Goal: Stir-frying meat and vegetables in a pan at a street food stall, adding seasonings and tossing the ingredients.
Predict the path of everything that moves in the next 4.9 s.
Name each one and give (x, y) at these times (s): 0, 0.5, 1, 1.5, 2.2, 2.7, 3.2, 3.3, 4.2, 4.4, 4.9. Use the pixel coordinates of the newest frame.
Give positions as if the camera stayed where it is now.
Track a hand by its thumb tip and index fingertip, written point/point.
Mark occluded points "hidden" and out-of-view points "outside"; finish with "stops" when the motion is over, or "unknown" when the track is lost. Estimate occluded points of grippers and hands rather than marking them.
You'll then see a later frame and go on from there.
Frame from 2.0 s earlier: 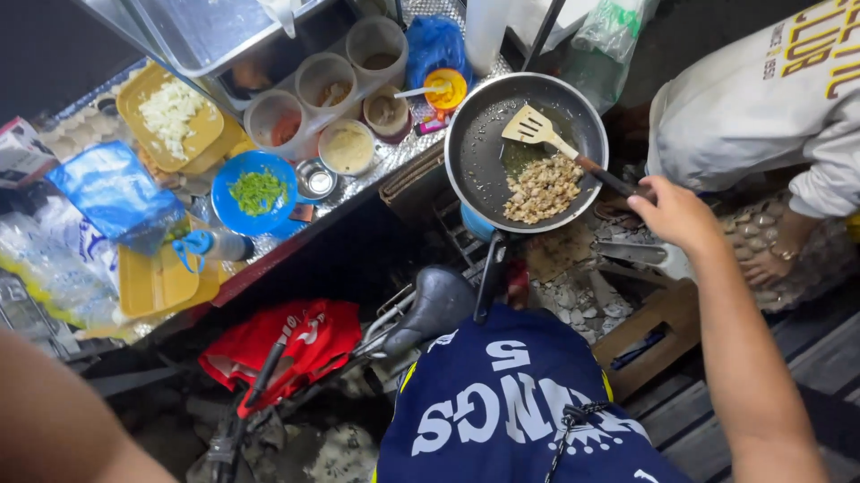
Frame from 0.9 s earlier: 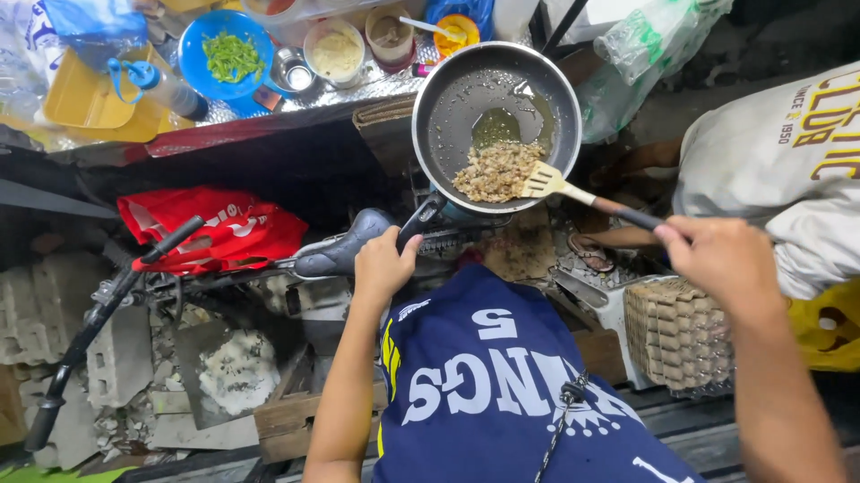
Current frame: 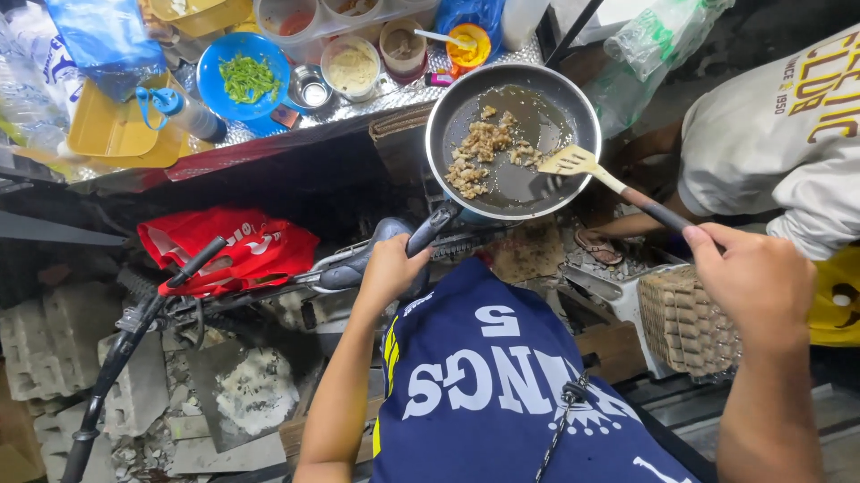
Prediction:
cream slotted spatula with dark handle: (621, 188) (550, 162) (538, 142) (573, 197) (523, 162) (541, 153) (552, 151) (553, 130) (637, 171) (646, 160) (621, 117)
left hand: (430, 249)/(413, 260) (425, 253)/(408, 263) (428, 257)/(411, 261) (430, 259)/(413, 261) (436, 257)/(417, 262) (434, 258)/(416, 261) (435, 258)/(417, 259) (436, 258)/(419, 260) (439, 236)/(422, 244) (439, 237)/(423, 237) (438, 237)/(421, 233)
right hand: (693, 233)/(698, 231) (610, 198)/(607, 205) (596, 182)/(602, 175) (625, 250)/(635, 239) (561, 207)/(572, 204) (592, 197)/(601, 185) (594, 200)/(606, 192) (590, 183)/(600, 169) (709, 205)/(709, 205) (733, 177)/(726, 182) (690, 133)/(703, 158)

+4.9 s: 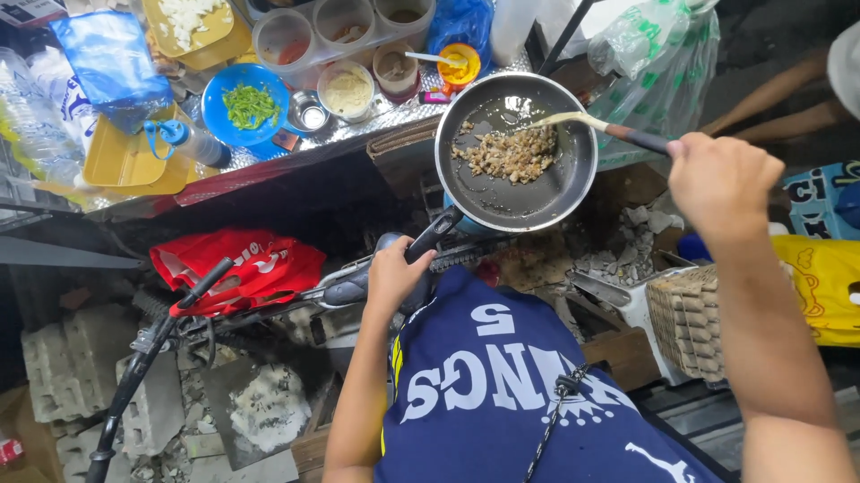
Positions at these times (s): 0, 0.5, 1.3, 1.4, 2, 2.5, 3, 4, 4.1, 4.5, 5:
cream slotted spatula with dark handle: (605, 127) (562, 182) (546, 173) (546, 159) (613, 173) (610, 199) (625, 186) (546, 168) (558, 163) (562, 171) (551, 164)
left hand: (432, 252)/(417, 249) (432, 255)/(416, 247) (431, 256)/(418, 249) (431, 256)/(418, 249) (431, 255)/(419, 252) (432, 254)/(419, 252) (429, 258)/(414, 254) (418, 257)/(413, 265) stops
right hand: (672, 141)/(689, 165) (604, 226)/(625, 234) (597, 219)/(602, 205) (590, 207)/(595, 194) (659, 227)/(663, 217) (679, 247)/(679, 232) (714, 194)/(701, 186) (621, 168)/(617, 163) (641, 174)/(634, 168) (643, 183)/(639, 175) (626, 177)/(620, 167)

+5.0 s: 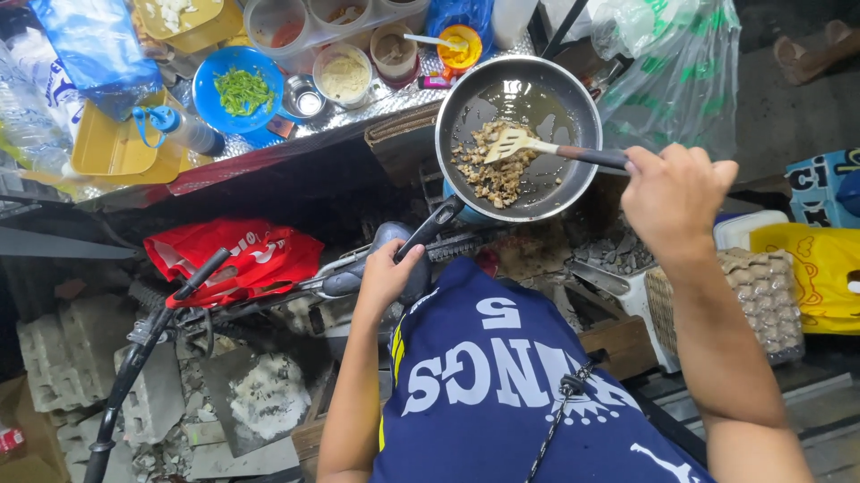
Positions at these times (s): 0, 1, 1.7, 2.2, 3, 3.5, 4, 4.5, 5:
cream slotted spatula with dark handle: (558, 150) (631, 149) (564, 140) (560, 166) (576, 191) (573, 193) (571, 194) (566, 196) (562, 193)
left hand: (420, 246)/(416, 256) (387, 287)/(379, 305) (355, 304)/(359, 315) (291, 226)/(292, 238) outside outside outside outside outside
right hand: (635, 164)/(629, 154) (724, 157)/(712, 148) (638, 163)/(638, 148) (633, 198)/(631, 183) (613, 265)/(627, 248) (604, 269)/(615, 258) (602, 269)/(611, 259) (594, 269)/(604, 260) (592, 269)/(600, 257)

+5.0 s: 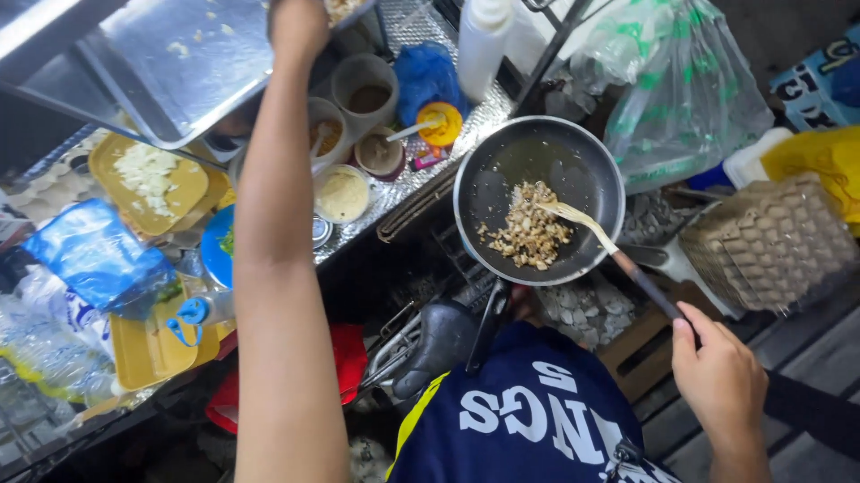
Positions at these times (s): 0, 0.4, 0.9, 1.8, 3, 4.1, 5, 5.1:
cream slotted spatula with dark handle: (614, 251) (638, 247) (628, 257) (620, 254) (630, 247) (618, 260) (602, 211) (594, 199)
white plastic measuring scoop: hidden hidden hidden outside (376, 30) (539, 172) (517, 186) (520, 187)
left hand: (348, 24)/(346, 25) (360, 28)/(361, 35) outside/(322, 8) outside/(322, 16) (358, 59)/(366, 70) (491, 213)/(520, 195) (490, 238)/(494, 227) (495, 239)/(498, 228)
right hand: (683, 326)/(681, 305) (702, 325)/(702, 305) (697, 334)/(694, 315) (688, 328)/(685, 311) (694, 324)/(694, 302) (679, 325)/(684, 302) (669, 258)/(666, 239) (656, 248)/(656, 227)

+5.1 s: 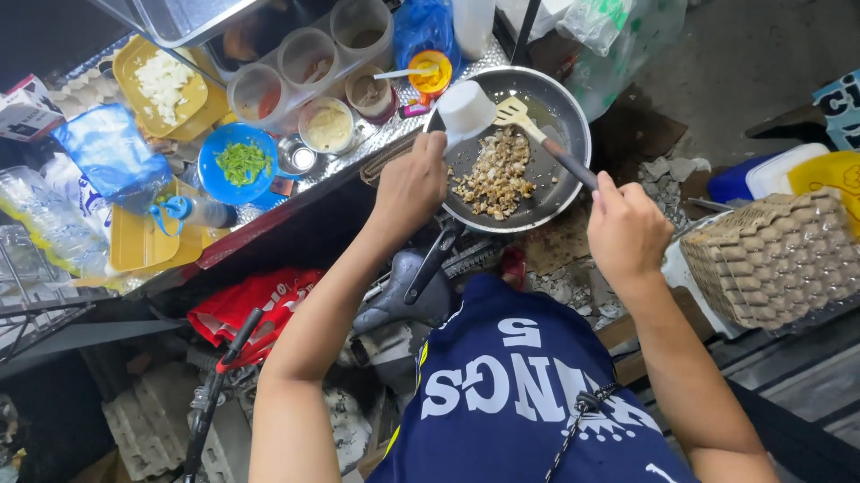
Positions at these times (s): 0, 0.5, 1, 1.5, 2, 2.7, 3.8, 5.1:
cream slotted spatula with dark handle: (544, 140) (582, 148) (579, 154) (582, 146) (569, 158) (585, 187) (584, 180) (576, 187)
white plastic measuring scoop: (465, 110) (485, 123) (388, 23) outside (356, 3) outside outside (492, 115)
left hand: (436, 159)/(442, 150) (451, 160)/(454, 156) (377, 75)/(370, 71) outside (358, 59)/(350, 46) outside outside (433, 147)/(467, 132)
right hand: (598, 196)/(601, 175) (643, 207)/(648, 188) (646, 215)/(648, 195) (641, 220)/(649, 195) (630, 231)/(632, 210) (639, 262)/(643, 247) (637, 256)/(640, 240) (624, 264)/(632, 245)

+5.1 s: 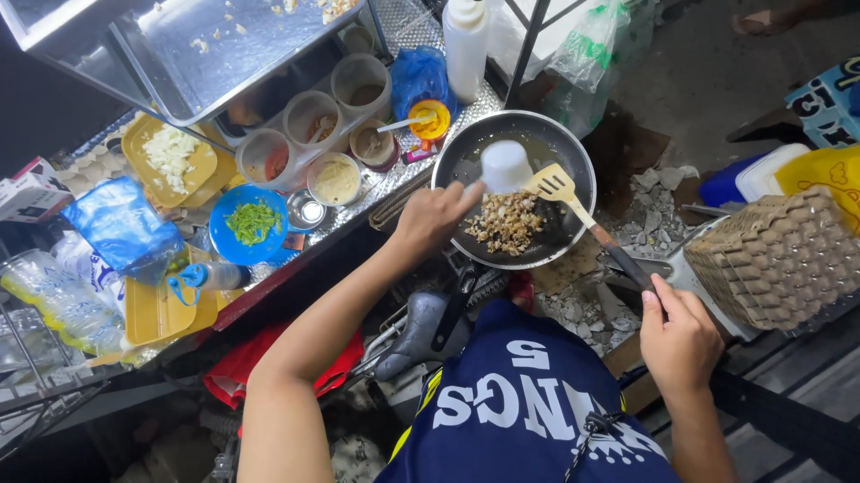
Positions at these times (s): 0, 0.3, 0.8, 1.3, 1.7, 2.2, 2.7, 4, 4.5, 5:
cream slotted spatula with dark handle: (591, 224) (579, 230) (531, 186) (573, 203) (566, 217) (639, 145) (548, 192) (623, 187) (628, 187) (548, 203)
white plastic measuring scoop: (504, 166) (420, 94) (270, 29) (267, 31) hidden hidden hidden hidden hidden hidden
left hand: (448, 199)/(481, 183) (408, 133)/(407, 126) (258, 22)/(273, 34) (284, 78)/(267, 72) (460, 306)/(444, 306) (460, 321)/(445, 324) stops
right hand: (650, 295)/(655, 276) (640, 292)/(644, 273) (578, 241)/(585, 222) (634, 263)/(639, 242) (652, 249)/(640, 231) (748, 102)/(729, 98) (628, 143)/(611, 147) (734, 201)/(726, 184) (727, 149)/(705, 143) (638, 163)/(614, 165)

